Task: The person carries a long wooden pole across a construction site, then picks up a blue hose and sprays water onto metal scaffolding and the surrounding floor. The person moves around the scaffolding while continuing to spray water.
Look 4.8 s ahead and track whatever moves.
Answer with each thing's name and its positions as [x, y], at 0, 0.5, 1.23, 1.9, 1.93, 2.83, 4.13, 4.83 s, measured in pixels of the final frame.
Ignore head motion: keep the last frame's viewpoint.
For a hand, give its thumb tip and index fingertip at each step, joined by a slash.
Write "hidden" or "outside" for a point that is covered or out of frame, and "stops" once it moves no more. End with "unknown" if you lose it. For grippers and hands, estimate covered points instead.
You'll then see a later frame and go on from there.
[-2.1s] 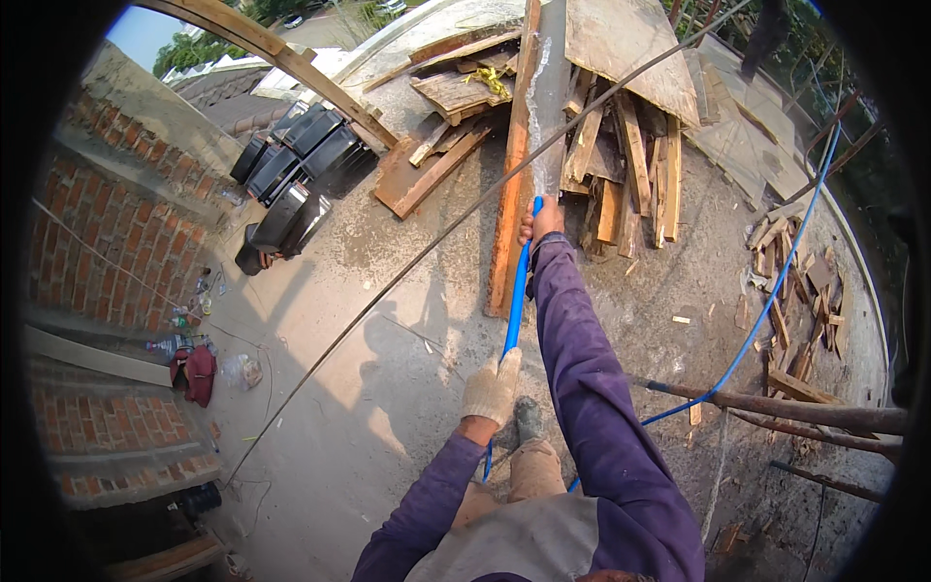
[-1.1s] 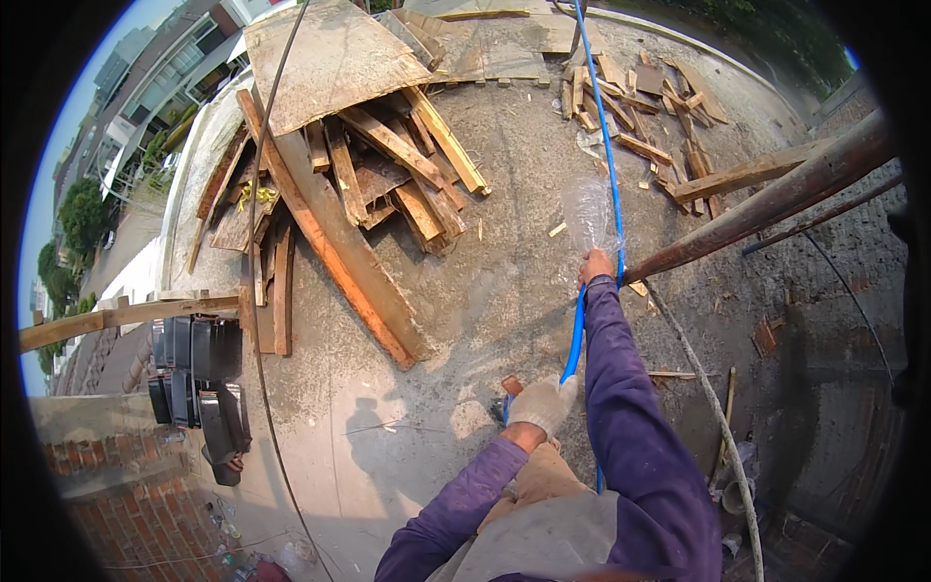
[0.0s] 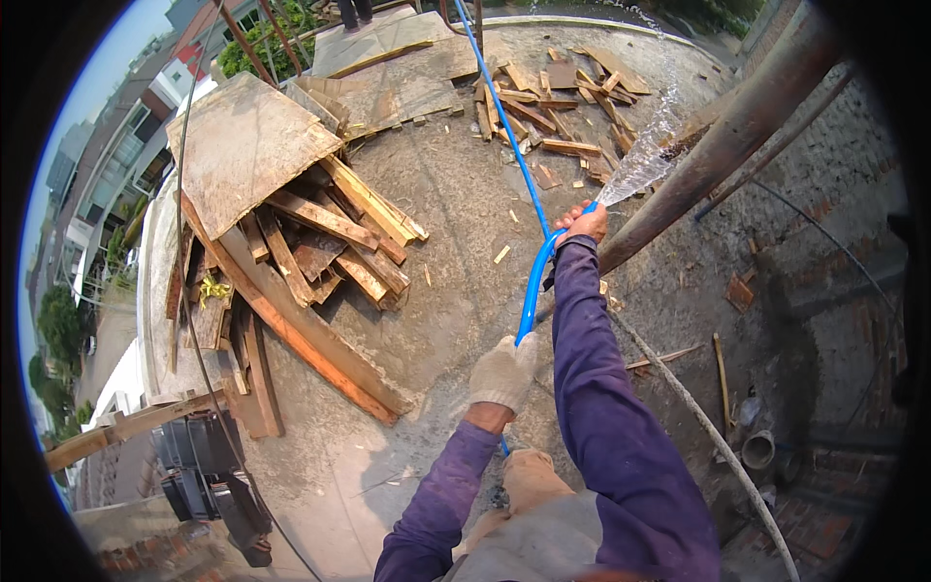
blue water hose: [534, 285] [538, 307] [484, 377] [505, 536] [505, 540] outside outside outside
left hand: [538, 338]/[521, 354] [531, 371]/[515, 386] [488, 451]/[491, 456] [453, 503]/[477, 494] [456, 512]/[480, 501] outside outside outside
right hand: [596, 204]/[585, 202] [575, 210]/[563, 217] [438, 305]/[440, 313] [418, 489]/[423, 484] [424, 501]/[428, 495] outside outside [669, 580]/[664, 577]

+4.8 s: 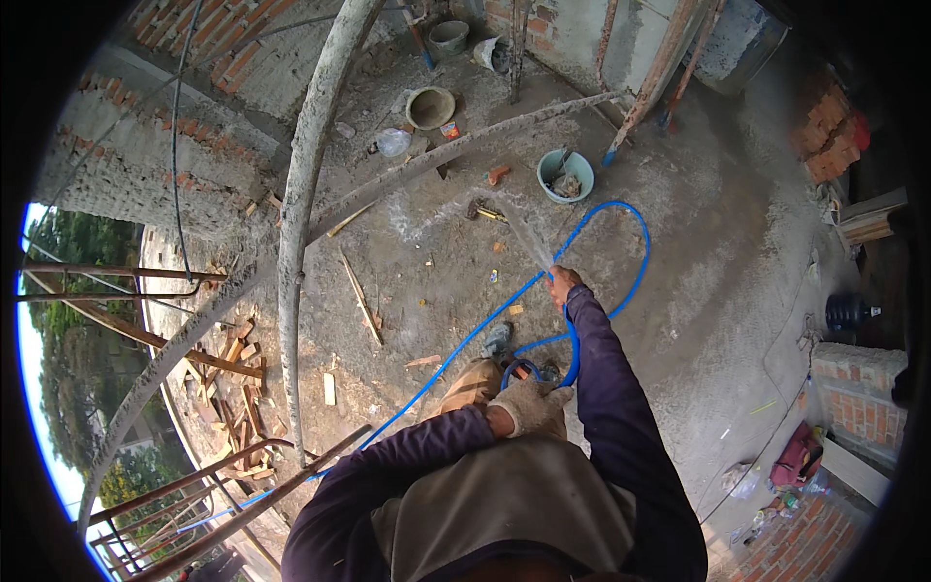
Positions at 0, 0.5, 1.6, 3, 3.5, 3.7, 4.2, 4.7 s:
blue water hose: [575, 346] [565, 339] [407, 460] [276, 517] [237, 500] [221, 494] [204, 488] [206, 488]
left hand: [550, 412]/[562, 395] [577, 410]/[575, 400] [435, 518]/[454, 515] [317, 551]/[339, 547] [267, 537]/[282, 530] [254, 532]/[263, 523] [234, 533]/[247, 528] [229, 539]/[250, 538]
right hand: [558, 265]/[552, 280] [535, 254]/[529, 269] [348, 407]/[361, 415] [210, 473]/[221, 477] [186, 456]/[198, 462] [173, 450]/[183, 457] [160, 436]/[167, 442] [169, 432]/[173, 437]

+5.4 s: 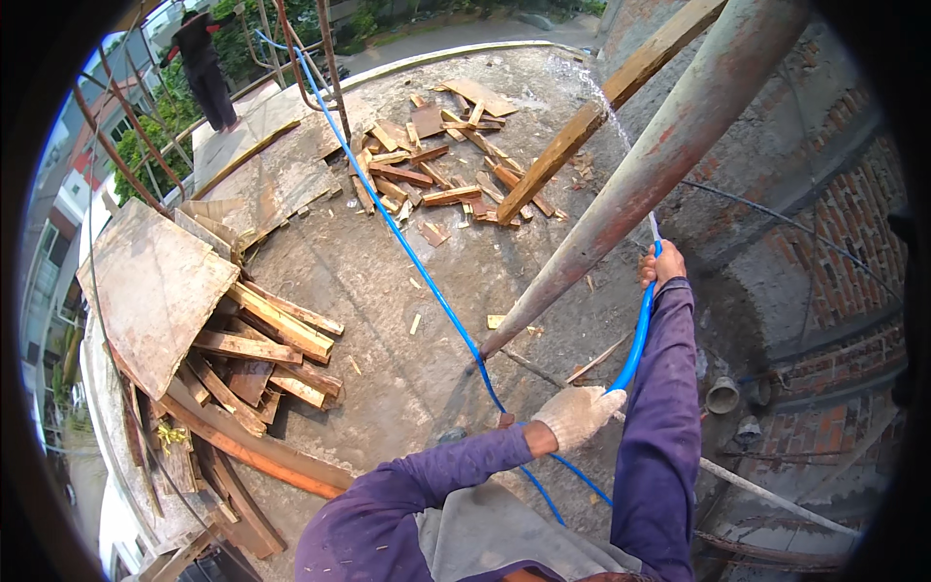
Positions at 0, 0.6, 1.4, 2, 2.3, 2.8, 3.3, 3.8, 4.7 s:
blue water hose: [643, 324] [637, 362] [670, 385] [657, 367] [657, 368] [652, 405] [651, 440] [648, 447] [726, 437]
left hand: [621, 404]/[608, 414] [621, 424]/[598, 436] [628, 447]/[608, 455] [619, 443]/[601, 448] [620, 448]/[605, 448] [625, 452]/[598, 462] [621, 479]/[596, 490] [614, 485]/[590, 494] [712, 459]/[720, 457]
right hand: [661, 241]/[650, 250] [663, 273]/[647, 284] [716, 303]/[698, 312] [680, 275]/[667, 289] [679, 279]/[666, 290] [692, 350]/[681, 350] [693, 385]/[680, 386] [701, 401]/[688, 399] [754, 440]/[752, 433]

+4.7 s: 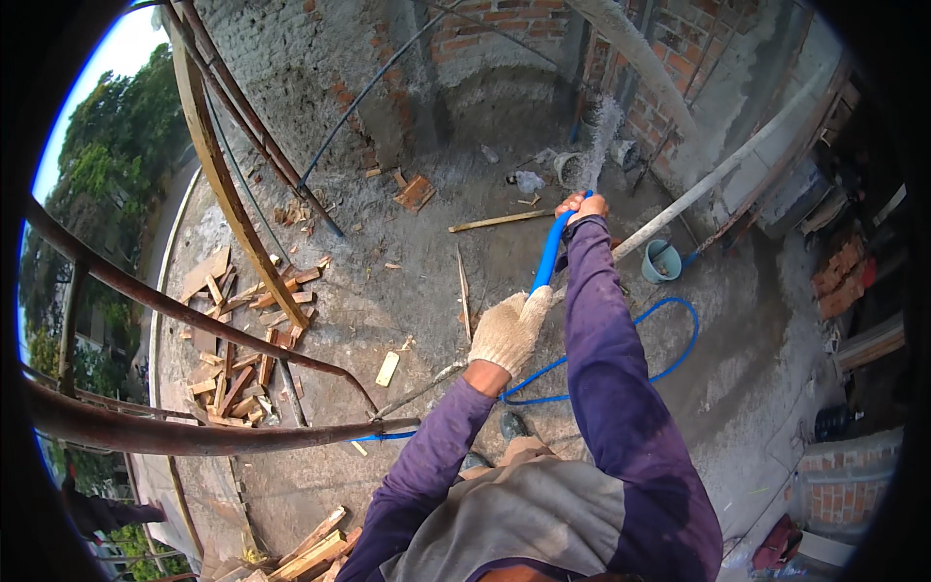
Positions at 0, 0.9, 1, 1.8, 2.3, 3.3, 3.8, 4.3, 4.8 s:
blue water hose: [551, 250] [584, 225] [586, 225] [591, 224] [589, 227] [584, 216] stops
left hand: [537, 313]/[543, 299] [580, 278]/[583, 270] [586, 277]/[589, 269] [608, 251]/[589, 284] [601, 256]/[585, 282] [601, 252]/[589, 284] stops
right hand: [597, 194]/[583, 195] [603, 184]/[600, 182] [602, 184]/[600, 183] [606, 181]/[606, 178] stops

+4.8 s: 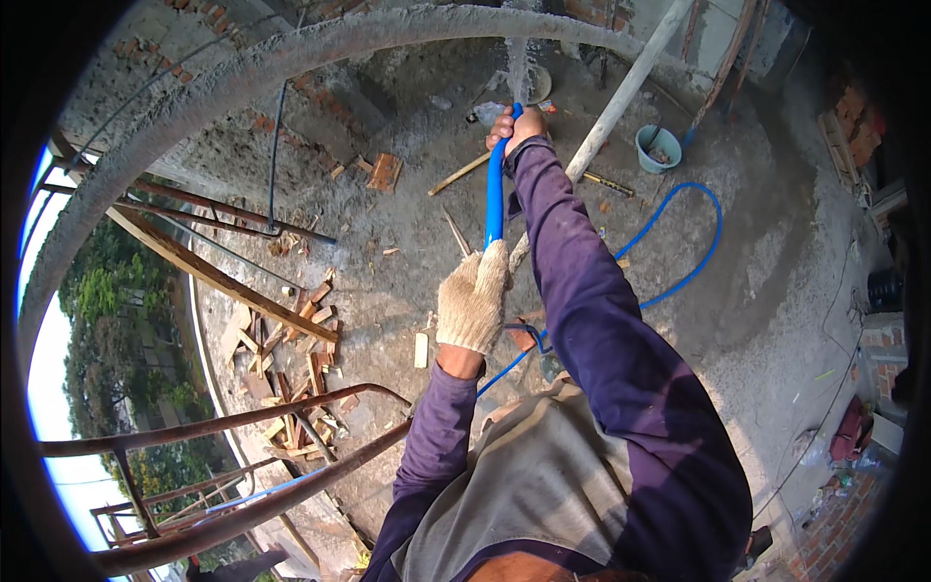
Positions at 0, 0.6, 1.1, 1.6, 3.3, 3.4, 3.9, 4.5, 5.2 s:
blue water hose: [495, 186] [496, 187] [496, 185] [492, 183] [510, 187] [510, 187] [500, 183] [499, 179] [520, 175]

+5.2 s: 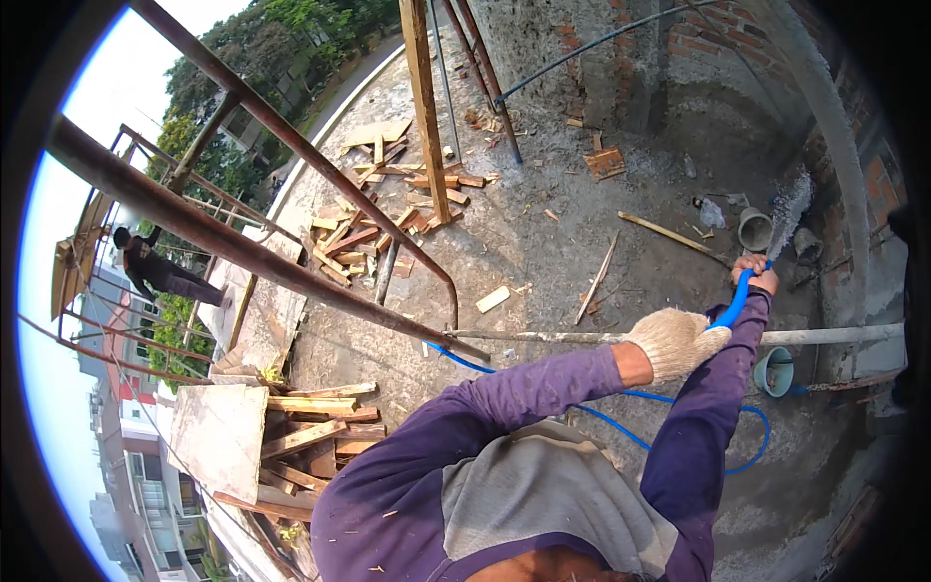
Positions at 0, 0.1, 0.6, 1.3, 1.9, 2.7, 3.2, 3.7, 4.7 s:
blue water hose: [738, 300] [739, 297] [728, 297] [744, 288] [696, 273] [669, 262] [742, 278] [691, 286] [313, 298]
left hand: [728, 335]/[694, 346] [726, 333]/[693, 344] [714, 342]/[691, 347] [699, 351]/[670, 362] [650, 330]/[641, 349] [637, 340]/[628, 345] [693, 341]/[706, 333] [642, 341]/[632, 345] [291, 305]/[279, 309]
right hand: [762, 255]/[763, 261] [765, 255]/[766, 260] [757, 260]/[755, 257] [798, 205]/[774, 210] [732, 175]/[714, 188] [668, 136]/[651, 161] [802, 206]/[781, 209] [744, 217]/[718, 223] [537, 441]/[538, 445]

